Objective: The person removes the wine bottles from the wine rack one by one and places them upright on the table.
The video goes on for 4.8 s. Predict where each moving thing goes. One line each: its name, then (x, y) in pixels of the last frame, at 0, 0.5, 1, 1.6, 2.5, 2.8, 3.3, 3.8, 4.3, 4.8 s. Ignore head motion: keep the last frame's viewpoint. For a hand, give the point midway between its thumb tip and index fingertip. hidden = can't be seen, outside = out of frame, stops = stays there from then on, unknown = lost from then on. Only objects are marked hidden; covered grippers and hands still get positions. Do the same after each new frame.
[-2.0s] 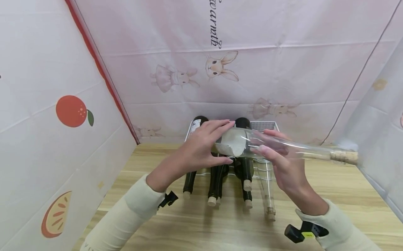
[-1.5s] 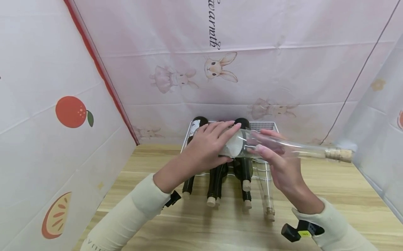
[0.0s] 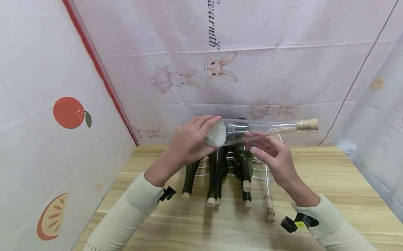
clear glass bottle: (238, 132) (224, 123) (209, 116) (192, 110) (176, 113) (171, 113) (166, 118) (160, 120) (162, 123) (165, 123)
left hand: (216, 133) (206, 129) (195, 125) (181, 122) (171, 127) (167, 128) (164, 130) (158, 131) (159, 132) (166, 133)
right hand: (248, 142) (250, 145) (244, 151) (242, 154) (241, 155) (242, 152) (236, 151) (241, 147) stops

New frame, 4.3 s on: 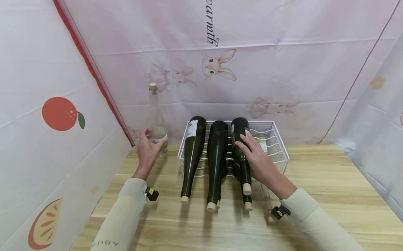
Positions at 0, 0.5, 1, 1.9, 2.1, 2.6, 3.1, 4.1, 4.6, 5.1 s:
clear glass bottle: (158, 123) (163, 122) (165, 122) (167, 123) (168, 121) (168, 122) (169, 122) stops
left hand: (156, 133) (162, 133) (166, 133) (169, 134) (169, 134) (169, 134) (168, 134) (165, 135) (162, 133) (164, 132)

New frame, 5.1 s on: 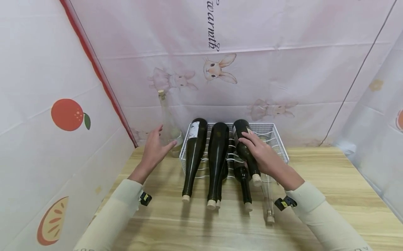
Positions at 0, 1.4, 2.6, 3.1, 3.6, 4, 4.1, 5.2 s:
green bottle with purple label: (246, 146) (250, 144) (252, 138) (251, 140) (249, 143) (246, 144) (246, 144) (239, 150)
left hand: (167, 133) (182, 134) (193, 134) (198, 135) (205, 137) (208, 138) (209, 138) (219, 148)
right hand: (239, 149) (247, 145) (248, 138) (246, 140) (243, 143) (241, 145) (239, 145) (231, 150)

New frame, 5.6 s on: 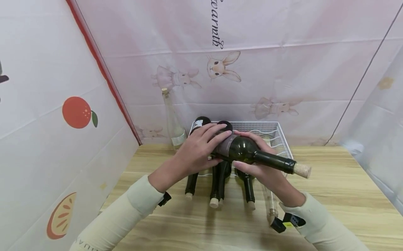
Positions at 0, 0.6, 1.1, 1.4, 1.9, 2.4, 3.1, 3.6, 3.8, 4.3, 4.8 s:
green bottle with purple label: (240, 149) (237, 152) (236, 151) (231, 150) (225, 142) (215, 138) (199, 130) (184, 127) (179, 126) (171, 127) (163, 127)
left hand: (224, 147) (220, 150) (219, 149) (216, 149) (211, 142) (201, 140) (189, 135) (177, 133) (173, 134) (166, 134) (160, 133)
right hand: (233, 147) (230, 150) (230, 150) (230, 151) (229, 146) (230, 147) (224, 156) (218, 163) (216, 164) stops

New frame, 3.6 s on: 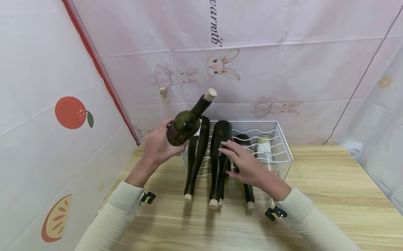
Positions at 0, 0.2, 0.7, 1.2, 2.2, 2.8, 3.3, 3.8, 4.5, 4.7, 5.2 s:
green bottle with purple label: (184, 125) (179, 125) (171, 126) (162, 127) (154, 129) (149, 132) (148, 133) (148, 133) (143, 133) stops
left hand: (177, 132) (173, 132) (166, 134) (159, 133) (152, 134) (148, 137) (147, 137) (147, 137) (143, 137) stops

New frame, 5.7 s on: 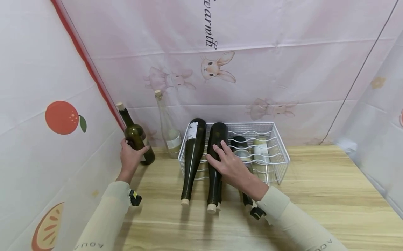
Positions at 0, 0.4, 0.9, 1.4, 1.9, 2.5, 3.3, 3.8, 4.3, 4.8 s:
tapered dark green bottle: (216, 159) (216, 159) (217, 158) (221, 155) (224, 151) (228, 147) (232, 144) stops
left hand: (135, 141) (133, 141) (132, 142) (133, 140) (135, 138) (146, 135) (161, 132) (169, 132) (176, 133) (184, 134)
right hand: (211, 161) (212, 158) (213, 158) (217, 154) (220, 152) (222, 147) (224, 143) stops

